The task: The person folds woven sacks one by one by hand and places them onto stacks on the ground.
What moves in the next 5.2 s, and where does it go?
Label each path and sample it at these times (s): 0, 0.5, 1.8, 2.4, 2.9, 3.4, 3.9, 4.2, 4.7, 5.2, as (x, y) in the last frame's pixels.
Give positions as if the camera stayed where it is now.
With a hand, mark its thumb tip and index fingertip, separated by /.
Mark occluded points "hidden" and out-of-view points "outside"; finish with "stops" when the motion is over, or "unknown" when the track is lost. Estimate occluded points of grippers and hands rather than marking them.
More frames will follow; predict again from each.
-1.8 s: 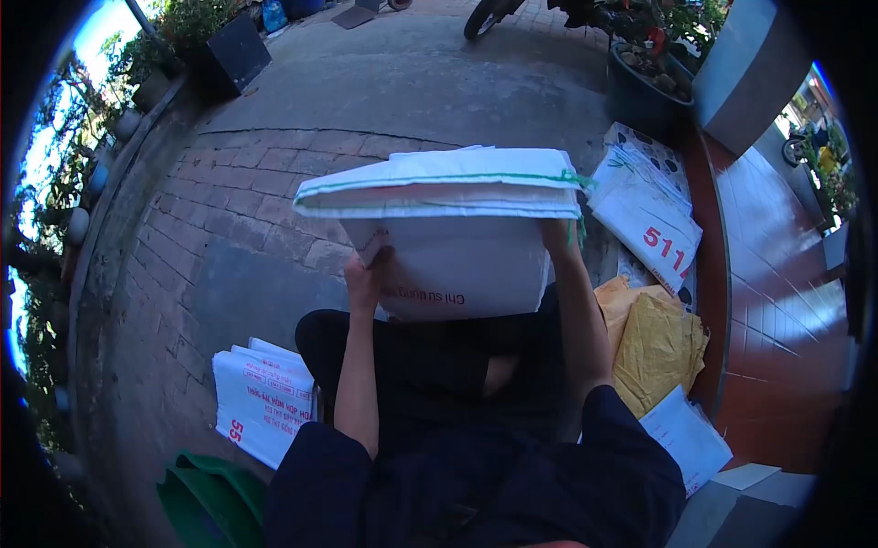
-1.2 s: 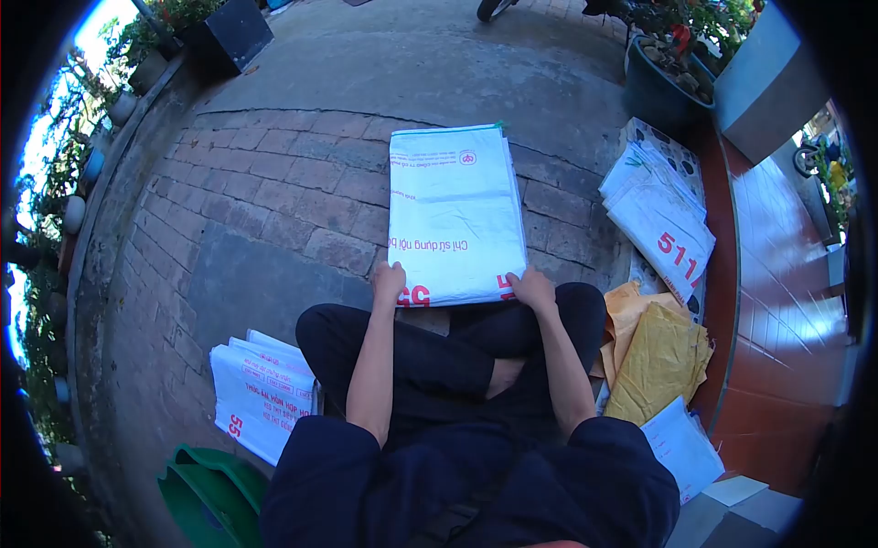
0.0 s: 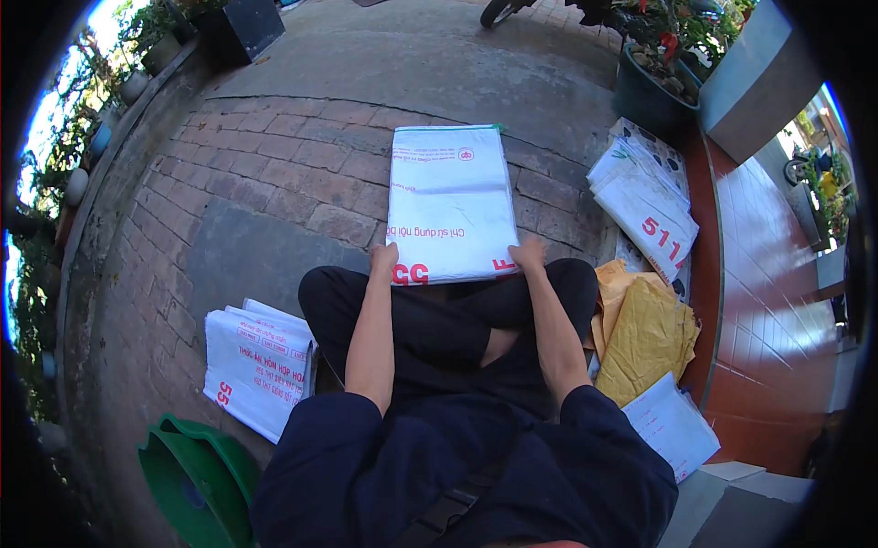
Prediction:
white woven sack with red print and green stitching: (451, 205) (453, 201) (481, 217) (466, 221) (470, 224) (449, 222) (195, 273) (219, 372) (255, 374) (263, 362)
left hand: (392, 248)/(392, 252) (389, 242)/(384, 229) (420, 256)/(421, 240) (413, 251)/(403, 253) (414, 238)/(406, 223) (411, 226)/(415, 224) (202, 299)/(196, 293) (244, 383)/(242, 374) (286, 380)/(306, 361) (309, 303)/(328, 293)
right hand: (508, 244)/(527, 237) (525, 233)/(518, 218) (571, 234)/(561, 233) (519, 198)/(531, 189) (513, 236)/(526, 229) (511, 221)/(518, 220) (489, 245)/(498, 225) (491, 245)/(501, 223) (487, 257)/(491, 244) (483, 332)/(433, 268)

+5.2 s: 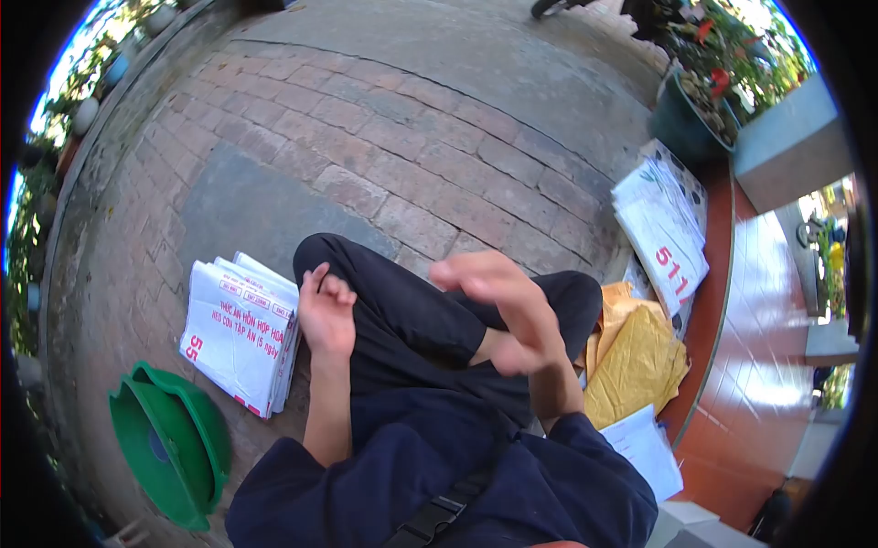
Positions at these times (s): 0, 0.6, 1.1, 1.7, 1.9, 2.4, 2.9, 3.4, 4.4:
white woven 550SF sack with blue stitching: (643, 452) (643, 452) (643, 452) (610, 471) (627, 463) (698, 369) (629, 354) (613, 350) (677, 199)
left hand: (304, 274)/(326, 267) (469, 262)/(476, 265) (484, 275)/(488, 277) (484, 274)/(488, 276) (487, 278)/(489, 280) (583, 372)/(603, 310) (563, 391)/(587, 377) (590, 301)/(590, 284) (552, 51)/(542, 50)
right hand: (507, 367)/(465, 285) outside/(698, 504) (591, 385)/(598, 382) (625, 496)/(638, 508) (653, 475)/(653, 483) (702, 430)/(701, 416) (600, 363)/(628, 348) (622, 375)/(646, 371) (778, 278)/(776, 294)

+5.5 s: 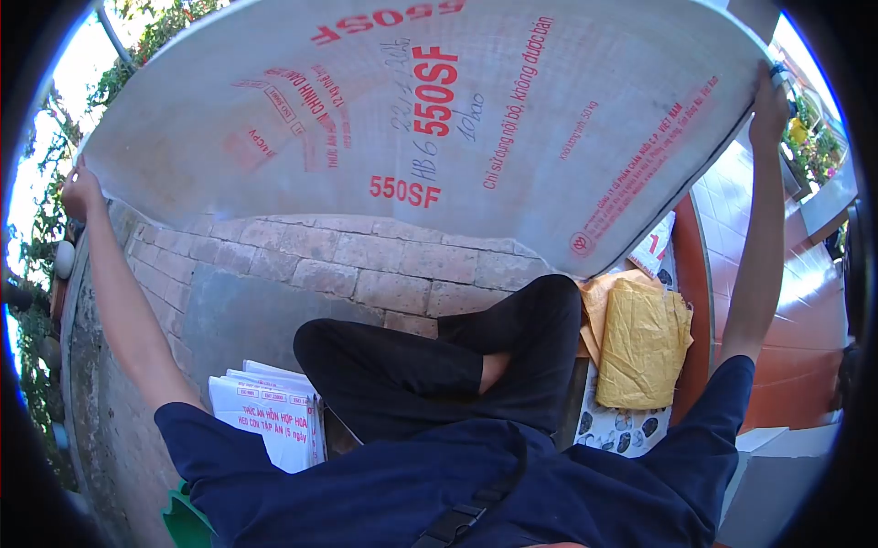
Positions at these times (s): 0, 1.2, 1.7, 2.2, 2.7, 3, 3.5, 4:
white woven 550SF sack with blue stitching: (425, 123) (473, 80) (484, 236) (431, 257) (409, 296) (404, 349) (404, 355) (406, 335)
left hand: (81, 155)/(77, 167) (129, 172)/(164, 147) (385, 317)/(377, 300) (316, 357)/(319, 338) (280, 385)/(270, 373) (225, 431)/(218, 409) (196, 430)/(191, 417) (192, 413)/(188, 405)
right hand: (759, 63)/(756, 71) (757, 330)/(755, 315) (396, 359)/(385, 347) (613, 323)/(617, 299) (615, 288)/(616, 283) (682, 365)/(682, 339) (705, 402)/(692, 393) (696, 380)/(684, 376)

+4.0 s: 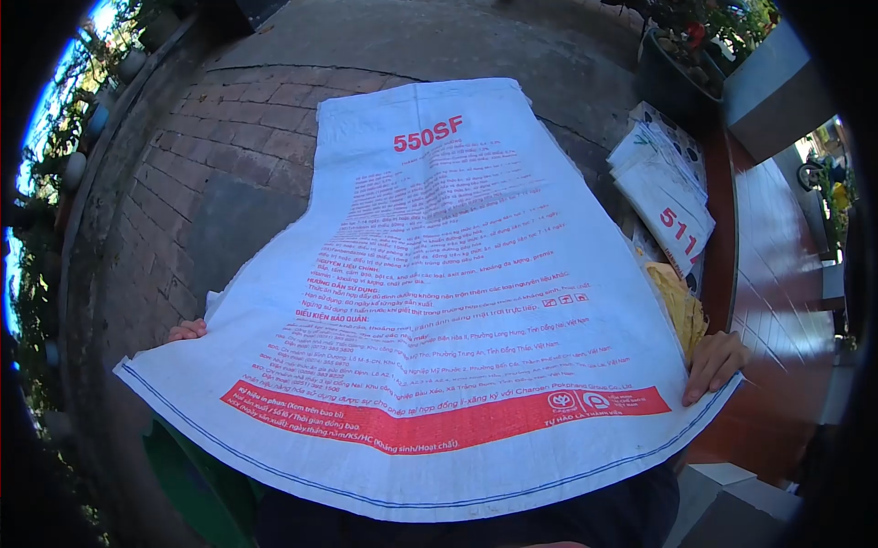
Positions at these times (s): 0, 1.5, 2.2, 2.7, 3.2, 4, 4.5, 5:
white woven 550SF sack with blue stitching: (436, 267) (434, 171) (428, 164) (418, 150) (419, 145) (423, 160) (397, 54) (424, 101)
left hand: (173, 327)/(171, 317) (301, 224)/(297, 227) (296, 219)/(294, 223) (301, 228)/(296, 232) (279, 219)/(277, 226) (274, 201)/(267, 192) (211, 70)/(201, 58) (225, 170)/(224, 162)
right hand: (723, 397)/(713, 389) (547, 203)/(551, 204) (548, 211)/(555, 209) (534, 142)/(543, 143) (543, 204)/(539, 200) (549, 219)/(554, 221) (587, 8)/(583, 14) (601, 146)/(595, 153)

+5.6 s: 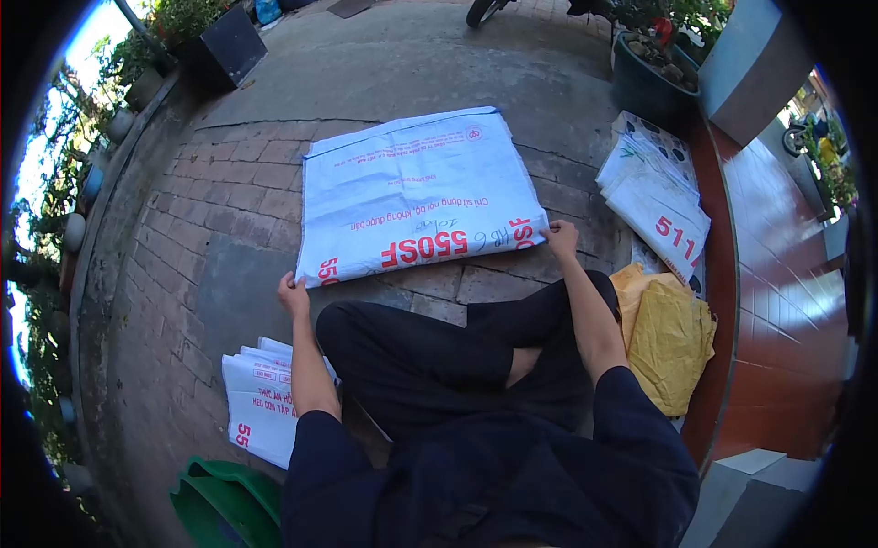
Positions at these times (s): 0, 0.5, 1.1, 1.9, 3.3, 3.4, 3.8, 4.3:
white woven 550SF sack with blue stitching: (416, 197) (417, 200) (414, 207) (420, 196) (437, 211) (438, 215) (449, 222) (463, 220)
left hand: (302, 279)/(293, 273) (300, 273)/(303, 273) (298, 275)/(299, 281) (275, 245)/(273, 247) (313, 260)/(312, 258) (317, 260)/(316, 254) (395, 223)/(392, 204) (516, 288)/(519, 283)
right hand: (545, 231)/(550, 225) (546, 234)/(542, 242) (542, 242)/(548, 250) (544, 238)/(547, 236) (494, 225)/(500, 207) (434, 272)/(439, 256) (413, 319)/(410, 276) (471, 283)/(456, 288)

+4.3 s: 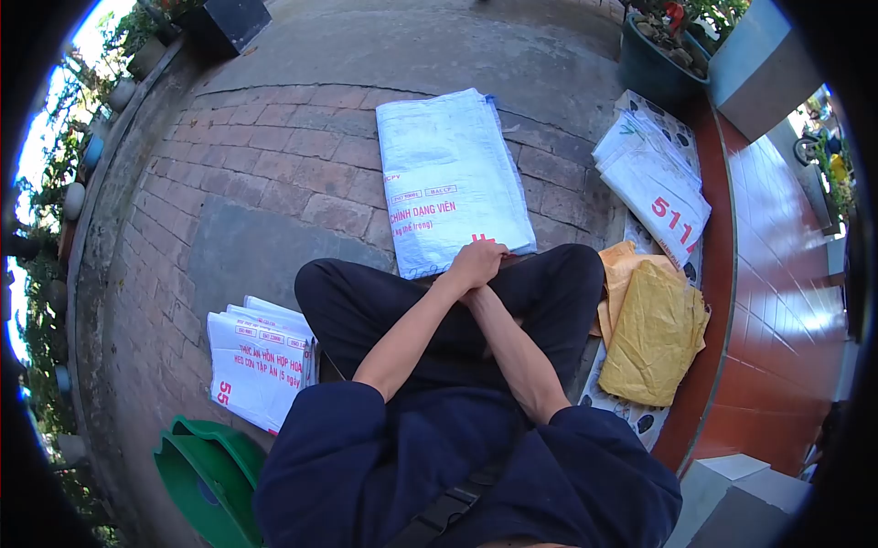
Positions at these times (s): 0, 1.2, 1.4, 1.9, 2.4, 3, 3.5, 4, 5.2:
white woven 550SF sack with blue stitching: (450, 182) (490, 211) (488, 209) (472, 207) (479, 199) (294, 252) (255, 374) (241, 382) (259, 368)
left hand: (499, 254)/(503, 250) (464, 238)/(465, 237) (469, 245)/(477, 252) (429, 231)/(405, 222) (431, 224)/(430, 219) (254, 302)/(247, 288) (281, 407)/(290, 403) (240, 380)/(241, 382) (252, 373)/(242, 382)
right hand: (455, 247)/(440, 251) (539, 241)/(531, 236) (510, 209)/(506, 214) (488, 221)/(516, 212) (489, 227)/(488, 223) (341, 244)/(339, 236) (278, 362)/(288, 346) (286, 346)/(285, 334) (323, 391)/(301, 381)

